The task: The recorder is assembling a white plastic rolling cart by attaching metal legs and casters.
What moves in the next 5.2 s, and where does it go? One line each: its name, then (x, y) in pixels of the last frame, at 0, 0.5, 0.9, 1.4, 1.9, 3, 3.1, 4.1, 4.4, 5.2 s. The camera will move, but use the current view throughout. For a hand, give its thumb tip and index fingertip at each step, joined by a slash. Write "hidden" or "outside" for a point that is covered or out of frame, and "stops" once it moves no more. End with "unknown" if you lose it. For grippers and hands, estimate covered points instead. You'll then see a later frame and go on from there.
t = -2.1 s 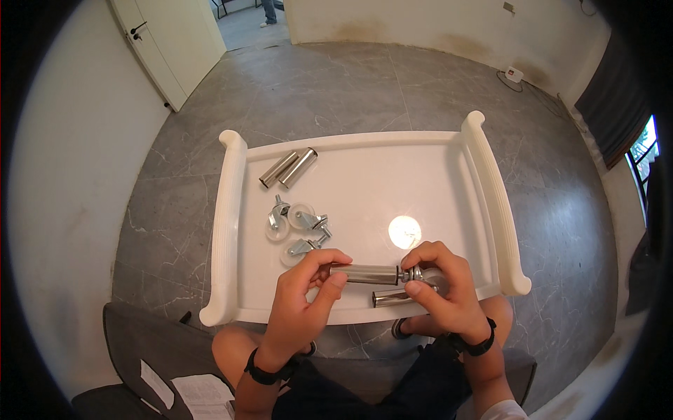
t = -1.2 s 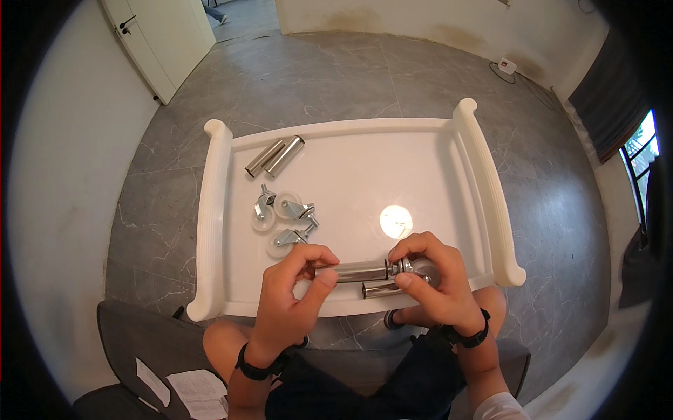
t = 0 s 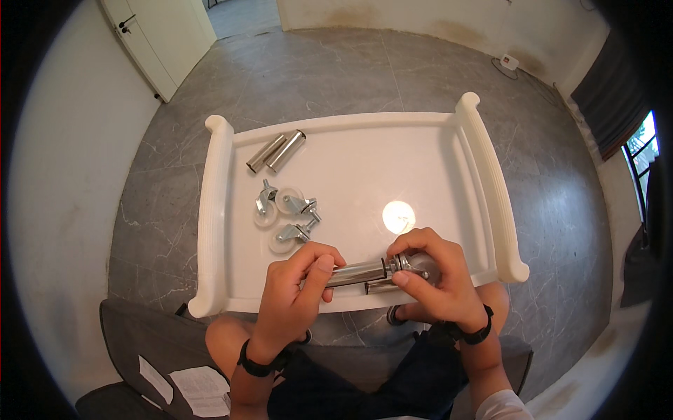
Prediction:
chrome tube leg: (352, 274) (344, 268) (347, 270) (349, 275) (351, 274) (355, 259) (355, 263) (351, 255) (352, 261) (351, 262)
white swivel caster wheel: (415, 267) (398, 259) (400, 260) (399, 259) (404, 262) (418, 255) (417, 255) (414, 255) stops
left hand: (334, 266)/(334, 264) (351, 274)/(336, 265) (356, 277)/(340, 266) (360, 283)/(342, 268) (360, 285)/(345, 268) (346, 275)/(337, 256) (344, 274)/(335, 254) (333, 266)/(330, 247) (338, 269)/(336, 245) (344, 276)/(338, 252)
right hand: (395, 277)/(394, 253) (397, 266)/(401, 239) (389, 267)/(391, 247) (391, 269)/(394, 236) (392, 273)/(392, 238) (398, 270)/(398, 247) stops

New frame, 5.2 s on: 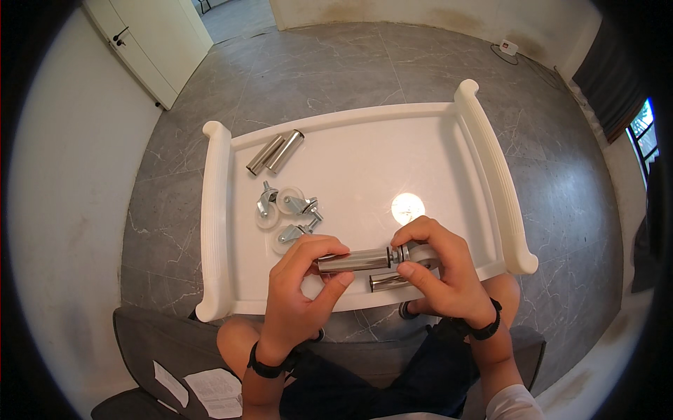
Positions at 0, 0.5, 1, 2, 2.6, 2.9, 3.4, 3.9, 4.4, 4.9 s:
chrome tube leg: (354, 260) (352, 264) (344, 260) (340, 268) (339, 272) (343, 275) (341, 281) (335, 276) (345, 281) (336, 276)
white swivel caster wheel: (416, 255) (413, 259) (406, 251) (389, 242) (390, 247) (393, 251) (393, 254) (388, 251) (393, 248) (392, 259)
left hand: (348, 274)/(341, 250) (345, 273)/(340, 253) (343, 265)/(339, 251) (353, 270)/(348, 250) (350, 275)/(349, 254) (357, 280)/(357, 257) (355, 285)/(354, 261) (347, 279)/(345, 257) (361, 287)/(361, 263) (352, 281)/(351, 257)
right hand: (400, 268)/(398, 245) (397, 272)/(396, 249) (396, 269)/(398, 238) (437, 250)/(442, 218) (432, 250)/(423, 224) (436, 262)/(419, 228) (414, 254)/(404, 214) (419, 249)/(413, 205) (428, 263)/(411, 215) (416, 262)/(403, 215)

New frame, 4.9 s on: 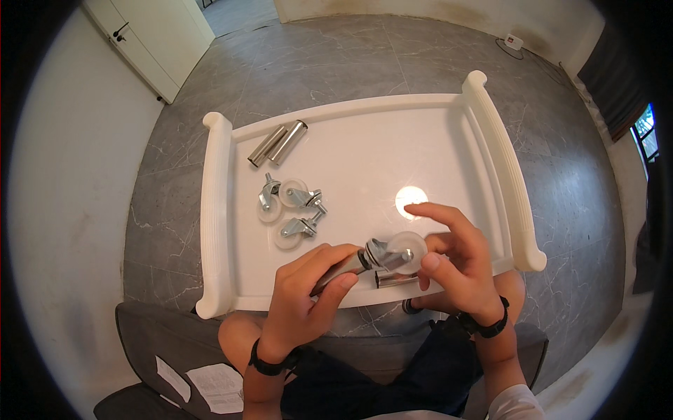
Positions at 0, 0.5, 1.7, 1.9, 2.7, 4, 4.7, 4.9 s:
chrome tube leg: (341, 271) (351, 282) (342, 280) (336, 274) (333, 270) (343, 283) (345, 280) (352, 286)
white swivel caster wheel: (399, 254) (404, 261) (397, 254) (396, 253) (393, 254) (398, 258) (408, 271) (412, 274)
left hand: (357, 276)/(356, 251) (368, 291)/(369, 264) (358, 285)/(360, 261) (351, 278)/(351, 255) (344, 270)/(346, 249) (362, 286)/(363, 261) (365, 290)/(363, 259) (374, 295)/(370, 263)
right hand: (423, 257)/(411, 208) (420, 272)/(406, 211) (407, 265)/(403, 207) (415, 262)/(409, 213) (434, 248)/(419, 229) (429, 276)/(404, 225) (393, 297)/(384, 248) (388, 300)/(381, 260)

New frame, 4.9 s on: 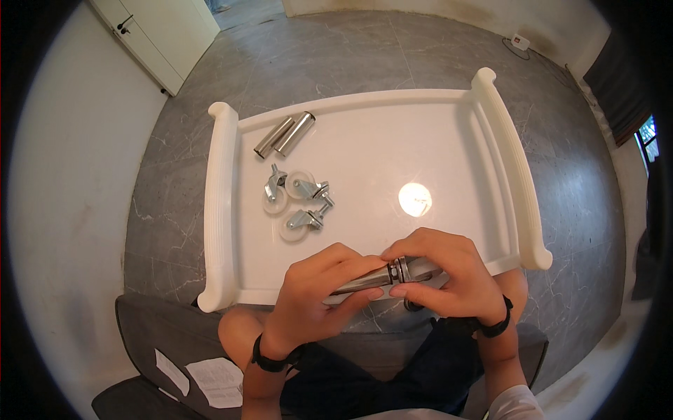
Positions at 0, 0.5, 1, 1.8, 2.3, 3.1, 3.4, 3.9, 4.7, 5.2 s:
chrome tube leg: (360, 281) (366, 271) (368, 268) (384, 230) (404, 173) (402, 167) stops
white swivel caster wheel: (420, 270) (433, 264) (435, 261) (447, 239) (440, 206) (403, 217) stops
chrome tube leg: (412, 272) (412, 272) (412, 272) (412, 272) (412, 272) (412, 274) (407, 275) (426, 236) (418, 225) (412, 228)
white swivel caster wheel: (301, 220) (301, 220) (301, 220) (301, 220) (301, 220) (345, 243) (347, 237) (335, 246) (339, 251) (338, 253)
left hand: (381, 291)/(378, 259) (361, 279)/(356, 256) (365, 278)/(357, 256) (355, 263)/(340, 234) (356, 255)/(347, 228) (363, 259)/(363, 235) (364, 259)/(362, 236) (349, 262)/(340, 238) (354, 263)/(335, 237) (353, 263)/(330, 242)
right hand: (395, 296)/(389, 256) (403, 287)/(407, 255) (403, 283)/(409, 252) (418, 248)/(425, 224) (435, 228)/(421, 189) (400, 273)/(400, 255) (387, 285)/(385, 265) (441, 227)/(428, 198) (448, 217)/(436, 199) (441, 224)/(433, 202)

